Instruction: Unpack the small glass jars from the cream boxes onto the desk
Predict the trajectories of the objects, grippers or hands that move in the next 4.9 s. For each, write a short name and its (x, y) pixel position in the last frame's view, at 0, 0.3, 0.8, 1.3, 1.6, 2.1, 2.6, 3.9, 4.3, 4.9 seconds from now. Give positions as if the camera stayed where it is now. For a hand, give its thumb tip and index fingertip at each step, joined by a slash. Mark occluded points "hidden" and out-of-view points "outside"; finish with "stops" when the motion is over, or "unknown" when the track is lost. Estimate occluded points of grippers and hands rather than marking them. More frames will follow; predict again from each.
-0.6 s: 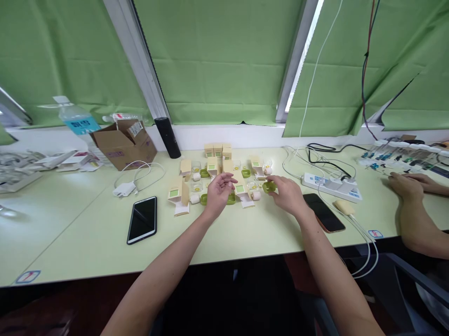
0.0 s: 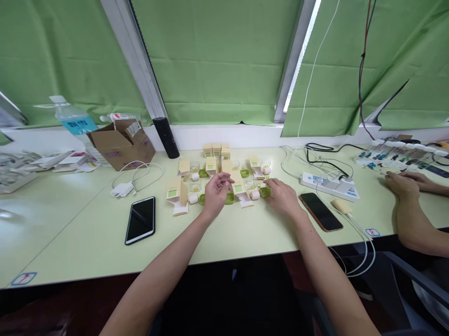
cream box with green label: (225, 153) (225, 153) (225, 153) (226, 154) (227, 155) (234, 139) (220, 175) (226, 185) (231, 183) (224, 182)
left hand: (232, 182)/(229, 177) (230, 181)/(227, 177) (213, 171)/(212, 164) (230, 157)/(229, 152) (235, 158)/(232, 155) (235, 146)/(237, 139) (217, 183)/(215, 177) (210, 189)/(210, 177) (218, 190)/(224, 182) (226, 191)/(220, 175)
right hand: (269, 196)/(264, 184) (274, 193)/(271, 189) (263, 212)/(263, 215) (262, 211)/(263, 215) (262, 212)/(262, 215) (262, 211)/(263, 213) (227, 183)/(231, 162) (236, 189)/(224, 176) (228, 188)/(231, 172) (232, 188)/(227, 178)

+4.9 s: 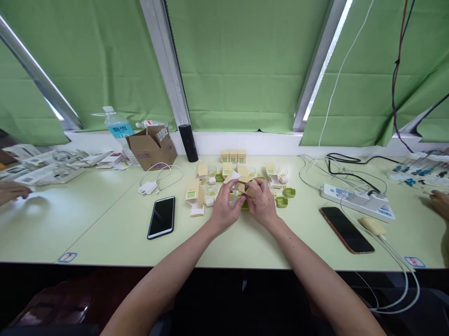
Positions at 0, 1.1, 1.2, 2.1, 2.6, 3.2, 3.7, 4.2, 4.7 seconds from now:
cream box with green label: (242, 188) (242, 187) (243, 187) (240, 188) (242, 193) (239, 182) (223, 172) (225, 172) (248, 185)
green plastic lid: hidden (243, 188) (244, 189) hidden hidden (260, 183) (248, 192) (233, 217) (234, 218)
small clear glass jar: hidden hidden hidden hidden hidden hidden (252, 178) (233, 224) (234, 225)
left hand: (243, 196)/(238, 180) (245, 200)/(231, 194) (244, 201)/(232, 191) (245, 201)/(237, 180) (238, 202)/(237, 187) (237, 186)/(229, 178) (224, 178)/(215, 170) (220, 176)/(227, 177) (233, 182)/(246, 192)
right hand: (249, 194)/(245, 184) (245, 197)/(250, 177) (245, 197)/(251, 177) (249, 196)/(242, 183) (251, 194)/(245, 196) (260, 180)/(262, 182) (252, 184)/(255, 187) (234, 212)/(236, 210) (253, 187)/(250, 178)

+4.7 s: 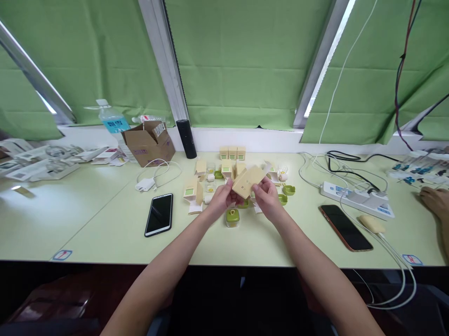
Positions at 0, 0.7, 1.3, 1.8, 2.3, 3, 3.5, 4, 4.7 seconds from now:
cream box with green label: (247, 182) (250, 175) (248, 176) (249, 178) (248, 175) (247, 181) (243, 181) (236, 173) (264, 145)
left hand: (232, 179)/(246, 190) (242, 190)/(239, 174) (241, 190)/(238, 175) (241, 193)/(241, 177) (240, 187)/(240, 182) (243, 187)/(241, 188) (241, 186)/(235, 194) (235, 179)/(233, 186) (230, 180)/(231, 181)
right hand: (253, 184)/(250, 175) (252, 180)/(251, 175) (246, 186)/(248, 176) (252, 181)/(251, 176) (250, 181)/(248, 181) (249, 182)/(250, 179) (245, 185)/(246, 181) (244, 186)/(251, 178) (263, 152)/(266, 150)

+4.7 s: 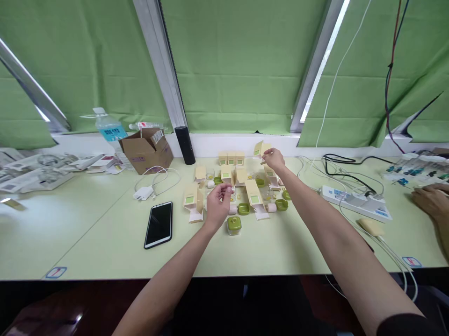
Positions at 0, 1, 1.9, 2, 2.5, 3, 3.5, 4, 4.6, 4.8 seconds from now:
cream box with green label: (263, 150) (256, 162) stops
green plastic lid: (234, 223) (234, 223) (233, 222) (234, 217) (249, 203) (249, 199) (239, 186) (237, 190) stops
small clear glass jar: (234, 231) (234, 231) (233, 230) (231, 228) (213, 225) hidden hidden hidden hidden hidden
small white cylindrical insert: hidden hidden hidden hidden (245, 208) (245, 204) (236, 191) (243, 191) (241, 196) (241, 195)
left hand: (231, 187)/(232, 188) (228, 186)/(227, 184) (235, 232)/(232, 211) (234, 232)/(231, 211) (213, 230)/(215, 212) (235, 216)/(236, 189) (243, 196)/(239, 182) (238, 201)/(241, 183) (235, 195)/(240, 188) (234, 193)/(240, 190)
right hand: (262, 157)/(265, 155) (234, 228)/(232, 216) (236, 218)/(236, 223) (238, 214)/(237, 217) (253, 197)/(252, 200) (250, 190)/(252, 195) (247, 184)/(247, 185) (244, 196)/(239, 185) (242, 199)/(236, 189) (242, 199)/(236, 189)

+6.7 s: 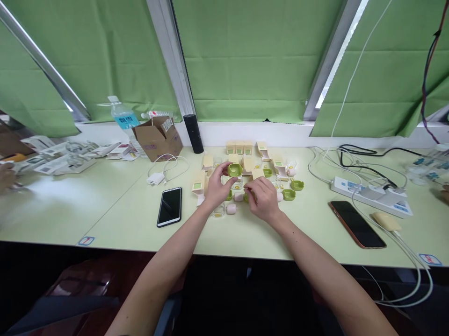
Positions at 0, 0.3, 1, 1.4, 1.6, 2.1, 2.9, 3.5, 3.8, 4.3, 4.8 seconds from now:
green plastic lid: (234, 170) (243, 180) (245, 183) (246, 183) (246, 183) (245, 183) (245, 183) (226, 168) (233, 172) (250, 192) (252, 209)
tiny green plastic clip: hidden hidden hidden hidden hidden hidden (247, 181) (244, 197) (241, 210) stops
left hand: (236, 177)/(233, 164) (245, 187)/(245, 173) (239, 175)/(238, 190) (243, 176)/(240, 189) (243, 177)/(239, 189) (245, 176)/(237, 187) (247, 181)/(250, 184) (225, 170)/(222, 162) (237, 179)/(228, 167) (252, 198)/(248, 188) (223, 175)/(221, 168)
right hand: (247, 189)/(242, 189) (248, 190)/(244, 171) (248, 190)/(245, 175) (248, 190)/(246, 174) (249, 189)/(246, 174) (247, 188)/(243, 174) (248, 185)/(243, 185) (247, 196)/(245, 202) (245, 208)/(248, 216) (248, 197)/(251, 185) (258, 215)/(250, 203)

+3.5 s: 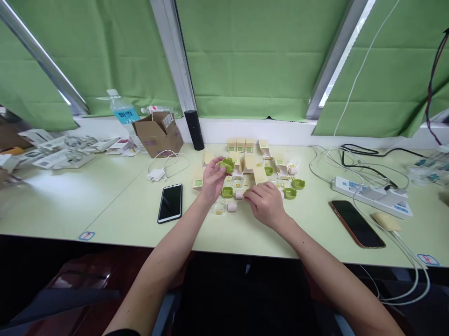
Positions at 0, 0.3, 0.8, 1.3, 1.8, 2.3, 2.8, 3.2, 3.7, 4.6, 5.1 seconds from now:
green plastic lid: (227, 165) (234, 169) (252, 190) (253, 207) stops
tiny green plastic clip: (245, 195) (242, 208) stops
cream box with green label: (249, 145) (249, 145) (249, 145) (249, 145) (249, 145) (249, 145) (249, 145) (249, 145) (250, 144) (254, 181) (252, 181)
left hand: (227, 168)/(224, 160) (239, 177)/(229, 164) (254, 197)/(249, 186) (225, 172)/(222, 165) (221, 170)/(219, 166) (221, 169)/(218, 166) (224, 172)/(224, 166) (220, 171)/(223, 167) (224, 172)/(228, 169) (251, 193)/(251, 168) (237, 188)/(251, 174)
right hand: (248, 194)/(246, 200) (246, 206)/(248, 214) (249, 196)/(253, 183) (259, 213)/(251, 201) (260, 211)/(251, 199) (296, 170)/(292, 168) (291, 174)/(287, 171) (268, 153)/(264, 151) (253, 148)/(248, 139) (264, 186)/(250, 180) (259, 188)/(260, 170)

